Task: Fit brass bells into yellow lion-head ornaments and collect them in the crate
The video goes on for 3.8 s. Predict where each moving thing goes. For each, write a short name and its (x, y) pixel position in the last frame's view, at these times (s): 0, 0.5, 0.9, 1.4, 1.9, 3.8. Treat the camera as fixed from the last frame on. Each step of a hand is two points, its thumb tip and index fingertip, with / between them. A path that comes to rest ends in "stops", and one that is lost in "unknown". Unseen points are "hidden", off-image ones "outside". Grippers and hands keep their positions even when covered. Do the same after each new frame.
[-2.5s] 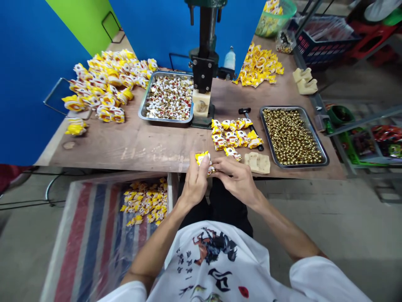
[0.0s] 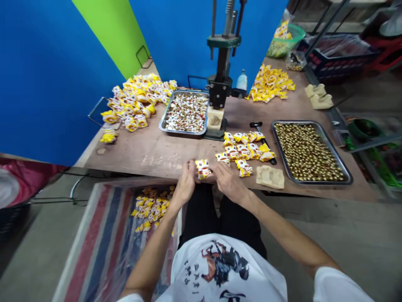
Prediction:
yellow lion-head ornament: (203, 169) (211, 146) stops
yellow lion-head ornament: (109, 137) (113, 131) (156, 145) (215, 171) (219, 179) hidden
left hand: (191, 160)/(194, 161) (122, 132)/(111, 129) (159, 143)/(158, 142) (217, 160)/(218, 166) (213, 160)/(214, 170) (154, 143)/(164, 137)
right hand: (215, 173)/(205, 169) (237, 152)/(236, 147) (295, 152)/(292, 149) (280, 157)/(277, 154) (227, 188)/(225, 185) (297, 146)/(295, 149)

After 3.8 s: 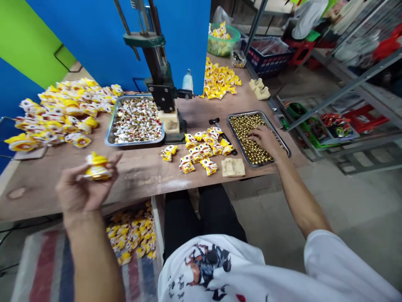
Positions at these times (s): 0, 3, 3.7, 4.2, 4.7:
yellow lion-head ornament: hidden (88, 156) (176, 171) (173, 174) (142, 176)
left hand: (92, 168)/(106, 157) (91, 156)/(100, 150) (175, 163)/(170, 162) (170, 173)/(167, 167) (153, 174)/(145, 161)
right hand: (249, 135)/(249, 138) (251, 132)/(250, 135) (189, 175)/(177, 169) (187, 182)/(174, 175) (201, 175)/(199, 156)

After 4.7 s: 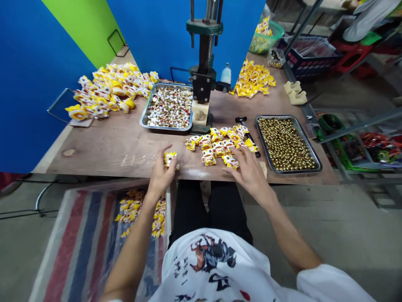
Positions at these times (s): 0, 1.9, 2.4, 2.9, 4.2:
handful of yellow lion-head ornaments: hidden (237, 137) (237, 137) (237, 137) (225, 146)
left hand: (179, 158)/(173, 145) (115, 226)/(111, 199) unknown
right hand: (223, 169)/(224, 150) (122, 237)/(111, 208) unknown

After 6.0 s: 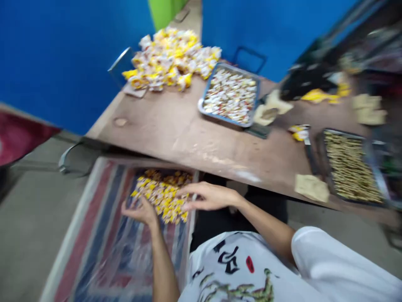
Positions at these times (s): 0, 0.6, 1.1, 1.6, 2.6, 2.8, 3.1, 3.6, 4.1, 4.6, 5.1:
yellow lion-head ornament: (300, 133) (292, 139) (172, 206) hidden hidden hidden hidden hidden hidden hidden hidden
heap of yellow lion-head ornaments: (163, 67) (163, 67) (163, 67) (166, 71) (156, 115) (155, 121) (174, 122) (185, 120) stops
yellow lion-head ornament: hidden hidden hidden hidden hidden hidden hidden (268, 148) (277, 161) (285, 163) (279, 168)
left hand: (146, 192)/(127, 193) (290, 149)/(292, 128) (173, 207)/(165, 199) unknown
right hand: (184, 208)/(174, 196) (282, 140)/(287, 125) (199, 156)/(185, 127) (179, 43)/(189, 44) (156, 104)/(156, 96) (162, 113)/(160, 102) (187, 125)/(183, 115) (277, 155)/(282, 134) (354, 167)/(345, 167) (341, 179)/(335, 174) (304, 183)/(299, 174)

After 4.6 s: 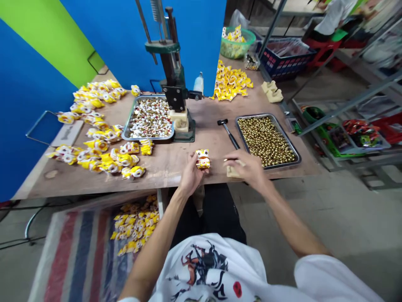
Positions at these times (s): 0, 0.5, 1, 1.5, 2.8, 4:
yellow lion-head ornament: (203, 159) (179, 168) (186, 161) (207, 146) stops
yellow lion-head ornament: (133, 172) (133, 172) (135, 171) (152, 174) (182, 171) (194, 155)
yellow lion-head ornament: (146, 148) (146, 148) (146, 148) (146, 148) (146, 148) (143, 157)
left hand: (200, 153)/(200, 154) (183, 164)/(182, 161) (147, 174)/(135, 164) (157, 177)/(150, 168) (180, 167)/(181, 165) (149, 154)/(145, 153)
right hand: (229, 160)/(226, 157) (198, 174)/(190, 168) (196, 163)/(193, 161) (257, 138)/(257, 143) (195, 177)/(186, 171) (253, 140)/(250, 139)

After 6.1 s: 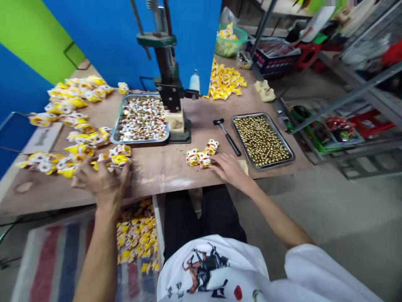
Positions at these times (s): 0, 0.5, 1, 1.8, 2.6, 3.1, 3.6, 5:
yellow lion-head ornament: (116, 162) (157, 173) (179, 169) (184, 176) (203, 173) (205, 159) stops
yellow lion-head ornament: hidden (101, 175) (101, 175) (101, 175) (101, 175) (99, 182) (155, 167) (181, 179)
left hand: (130, 164)/(113, 163) (161, 166)/(160, 163) (178, 166)/(179, 157) (186, 175)/(185, 160) (152, 179)/(143, 171) (121, 174)/(95, 180) (157, 163)/(157, 159) (178, 172)/(183, 174)
right hand: (215, 165)/(211, 158) (245, 139)/(239, 136) (241, 154)/(241, 151) (200, 185)/(196, 183) (212, 181)/(209, 174) (229, 146)/(228, 143) (245, 137)/(244, 138) (191, 187)/(183, 182)

